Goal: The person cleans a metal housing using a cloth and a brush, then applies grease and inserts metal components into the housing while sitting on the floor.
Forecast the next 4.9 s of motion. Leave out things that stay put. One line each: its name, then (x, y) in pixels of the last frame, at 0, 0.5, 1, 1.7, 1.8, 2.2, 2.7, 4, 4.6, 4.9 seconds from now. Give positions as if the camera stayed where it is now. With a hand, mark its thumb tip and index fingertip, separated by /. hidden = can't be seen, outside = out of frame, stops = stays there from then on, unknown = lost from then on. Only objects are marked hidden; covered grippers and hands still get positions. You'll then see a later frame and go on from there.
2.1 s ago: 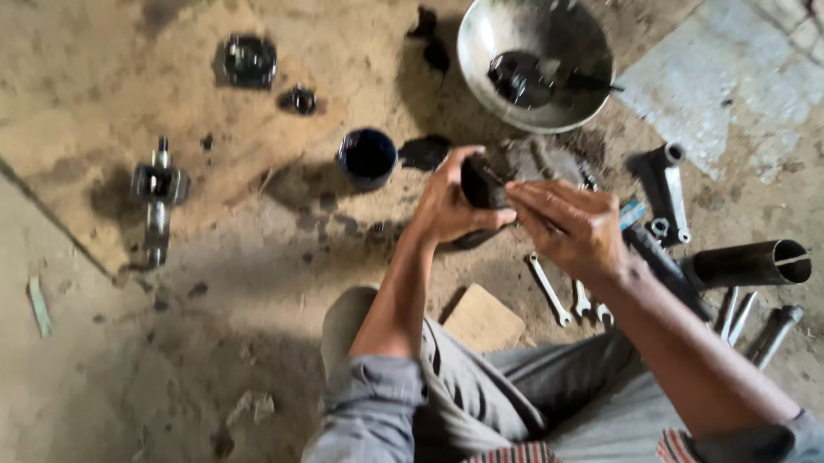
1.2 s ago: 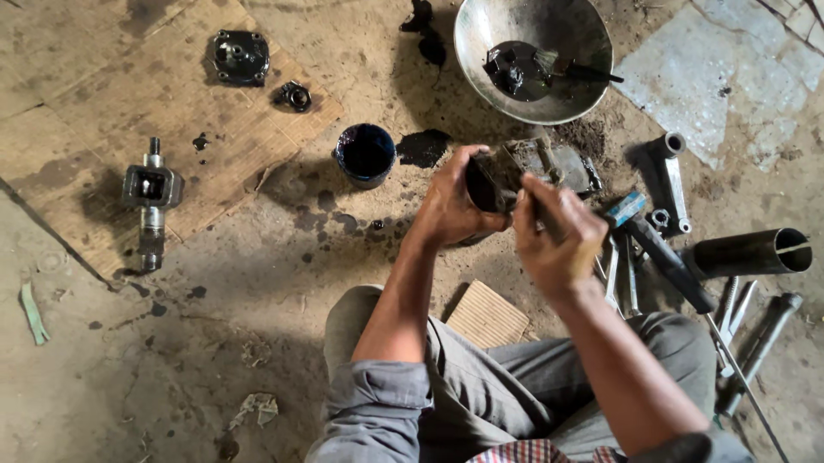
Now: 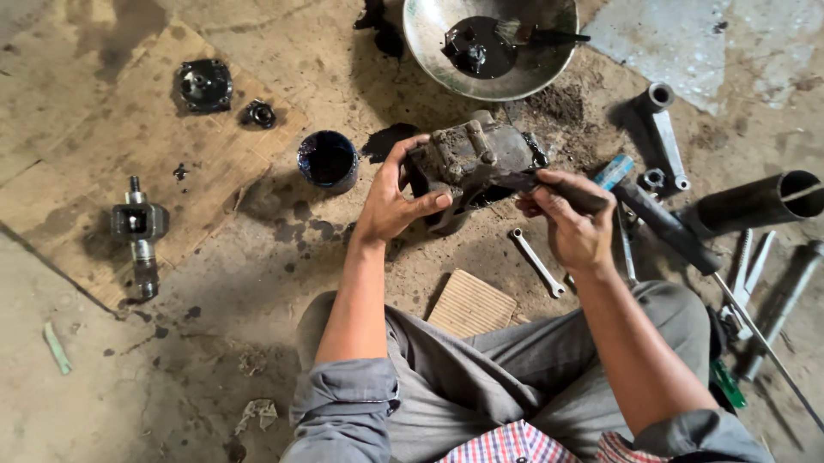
flat metal scraper blade: (547, 188) (523, 204) (531, 211) (544, 209) (546, 211) (542, 225) (506, 238) (485, 253) (509, 230) (515, 182)
right hand: (541, 197)/(540, 177) (518, 210)/(515, 193) (520, 214)/(517, 200) (540, 218)/(543, 206) (550, 218)/(553, 204) (532, 229)/(532, 219) (513, 232)/(521, 231) (484, 250)/(489, 245) (499, 239)/(496, 224) (527, 185)/(522, 182)

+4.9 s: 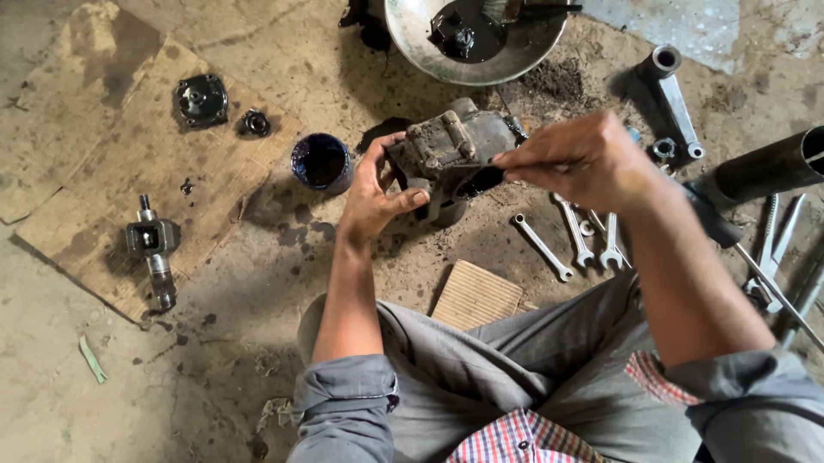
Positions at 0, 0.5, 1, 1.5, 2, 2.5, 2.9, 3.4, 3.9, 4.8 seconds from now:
flat metal scraper blade: (496, 166) (497, 170) (485, 173) (500, 170) (491, 173) (508, 196) (507, 214) (524, 206) (565, 183) (560, 206)
right hand: (508, 169)/(503, 166) (489, 175)/(484, 168) (484, 176)/(478, 172) (495, 179)/(492, 171) (503, 188)/(501, 178) (497, 207)/(499, 197) (503, 212)/(504, 204) (516, 208)/(518, 199) (547, 183)/(550, 170) (557, 221)/(548, 196)

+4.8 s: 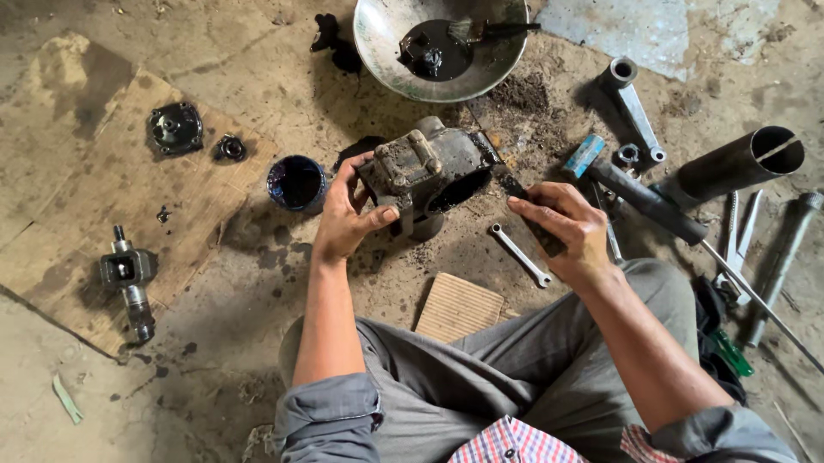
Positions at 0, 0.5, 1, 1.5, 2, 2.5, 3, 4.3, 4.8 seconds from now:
flat metal scraper blade: (525, 208) (527, 203) (526, 204) (509, 188) (539, 149) (500, 188) (489, 189) (480, 233) (479, 229)
left hand: (395, 213)/(378, 156) (396, 214)/(378, 157) (397, 214)/(379, 156) (392, 213)/(373, 157) (390, 219)/(369, 162) (341, 192)/(351, 174) (366, 233)/(349, 226) (471, 221)/(472, 223) (477, 220)/(475, 227)
right hand: (525, 223)/(513, 199) (527, 225)/(515, 199) (525, 227)/(513, 198) (511, 200)/(494, 178) (517, 149)/(519, 138) (494, 184)/(491, 181) (487, 187)/(486, 180) (490, 201)/(491, 195) (483, 201)/(477, 179)

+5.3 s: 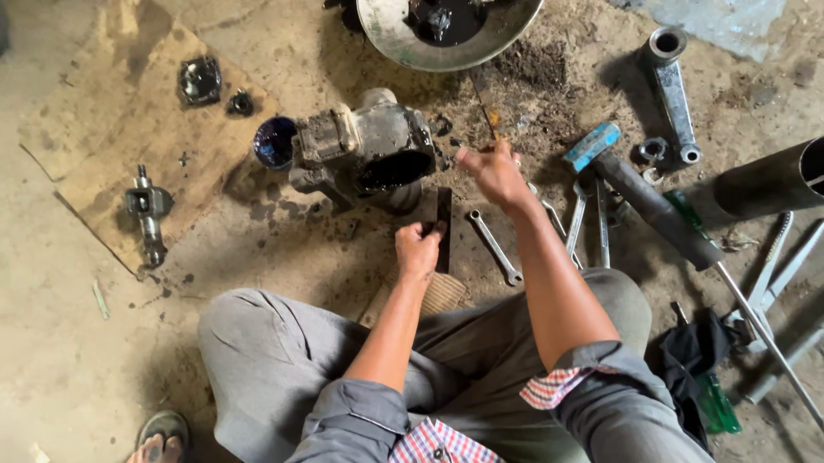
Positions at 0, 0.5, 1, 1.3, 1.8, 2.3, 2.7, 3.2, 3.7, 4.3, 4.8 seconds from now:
flat metal scraper blade: (443, 229) (438, 236) (419, 247) (389, 275) (407, 257) (443, 208) (435, 225) stops
small combination wrench: (494, 248) (494, 248) (494, 248) (494, 248) (494, 248) (494, 248) (494, 248) (488, 246) (501, 194) (342, 150) (354, 155)
left hand: (441, 225)/(437, 236) (438, 224)/(438, 235) (422, 238)/(418, 247) (390, 262)/(390, 272) (406, 246)/(407, 257) (432, 213)/(430, 212) (436, 225)/(432, 225) (447, 231)/(441, 227) (338, 206)/(329, 179) (367, 176)/(319, 116) (371, 170)/(304, 129)
right hand: (467, 162)/(468, 160) (492, 138)/(481, 153) (445, 204)/(441, 168) (423, 220)/(424, 176) (445, 222)/(454, 221) (451, 240)/(447, 213) (506, 212)/(515, 200) (489, 255)/(506, 240) (506, 206)/(509, 176) (412, 167)/(380, 145) (425, 165)/(398, 134)

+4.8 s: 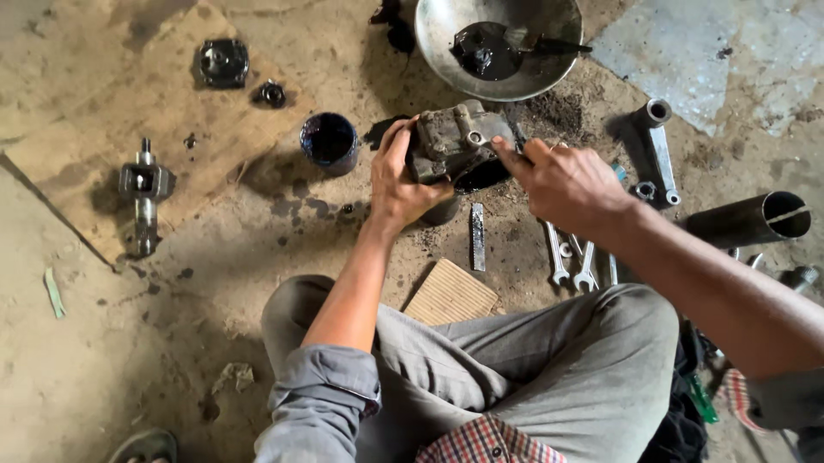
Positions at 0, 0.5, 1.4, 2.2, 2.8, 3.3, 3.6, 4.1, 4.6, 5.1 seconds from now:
grimy metal housing: (461, 145) (461, 140) (453, 140) (498, 135) (510, 207) (509, 196) (503, 192) (505, 203) (504, 217) (511, 224)
small combination wrench: (500, 148) (506, 144) (505, 141) (600, 139) (600, 201) (586, 174) (575, 164) (575, 169) (583, 181) (591, 192)
left hand: (453, 170)/(415, 118) (455, 173)/(420, 135) (440, 182)/(399, 115) (487, 168)/(459, 93) (515, 196)/(506, 152) (523, 166)/(531, 115) (531, 173)/(543, 162) (522, 177)/(532, 169) (515, 187)/(518, 183) (523, 192)/(530, 190)
right hand: (537, 169)/(506, 138) (519, 160)/(536, 157) (513, 165)/(517, 131) (573, 165)/(575, 150) (580, 219)/(580, 225) (573, 200)/(576, 201) (565, 191)/(566, 194) (566, 190)/(571, 195) (589, 154)/(587, 158) (633, 173)/(617, 173)

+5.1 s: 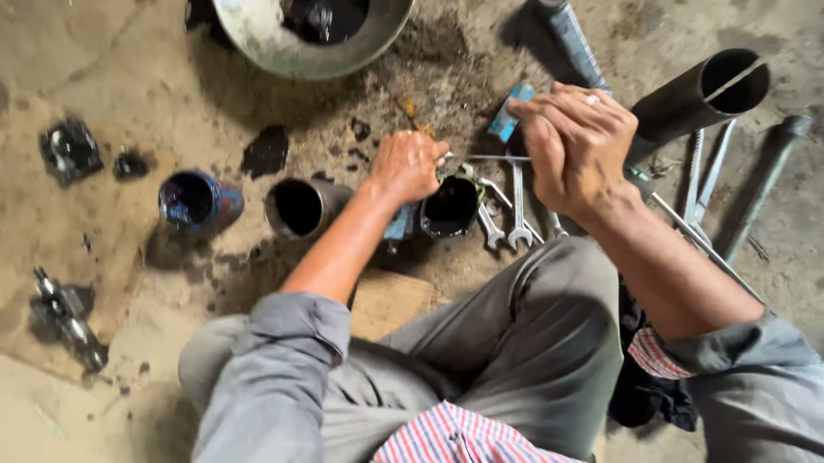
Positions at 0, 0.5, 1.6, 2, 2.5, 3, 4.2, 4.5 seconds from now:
small combination wrench: (487, 157) (475, 157) (465, 154) (463, 155) (474, 151) (477, 165) (476, 162) (477, 179)
right hand: (522, 121)/(510, 122) (491, 162)/(503, 158) (494, 166)/(498, 163) (486, 162)/(492, 158) (465, 128)/(503, 146) (492, 166)/(520, 174) (493, 170)/(521, 176) (491, 183)/(508, 183)

